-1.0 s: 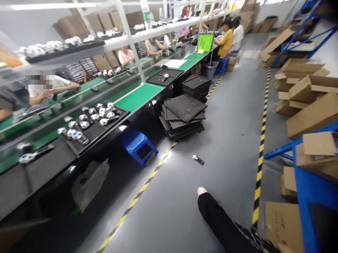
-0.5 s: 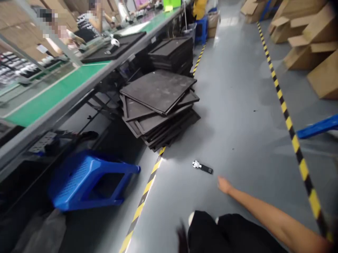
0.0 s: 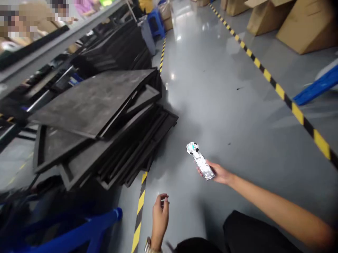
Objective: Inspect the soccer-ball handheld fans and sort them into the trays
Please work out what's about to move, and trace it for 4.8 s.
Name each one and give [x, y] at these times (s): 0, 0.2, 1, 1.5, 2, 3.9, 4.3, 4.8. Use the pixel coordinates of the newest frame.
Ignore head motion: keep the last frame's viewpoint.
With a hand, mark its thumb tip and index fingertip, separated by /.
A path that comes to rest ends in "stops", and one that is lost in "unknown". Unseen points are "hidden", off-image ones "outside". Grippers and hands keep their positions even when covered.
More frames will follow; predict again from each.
soccer-ball handheld fan: [200, 160] [204, 139] [243, 96] [231, 88] outside outside outside outside
small black fan part: hidden hidden hidden [181, 101] outside hidden hidden hidden
left hand: [166, 198]/[166, 197] [167, 179]/[167, 179] unknown
right hand: [202, 161]/[195, 167] [210, 129]/[197, 135] [235, 87]/[236, 90] [221, 77]/[222, 81] outside unknown

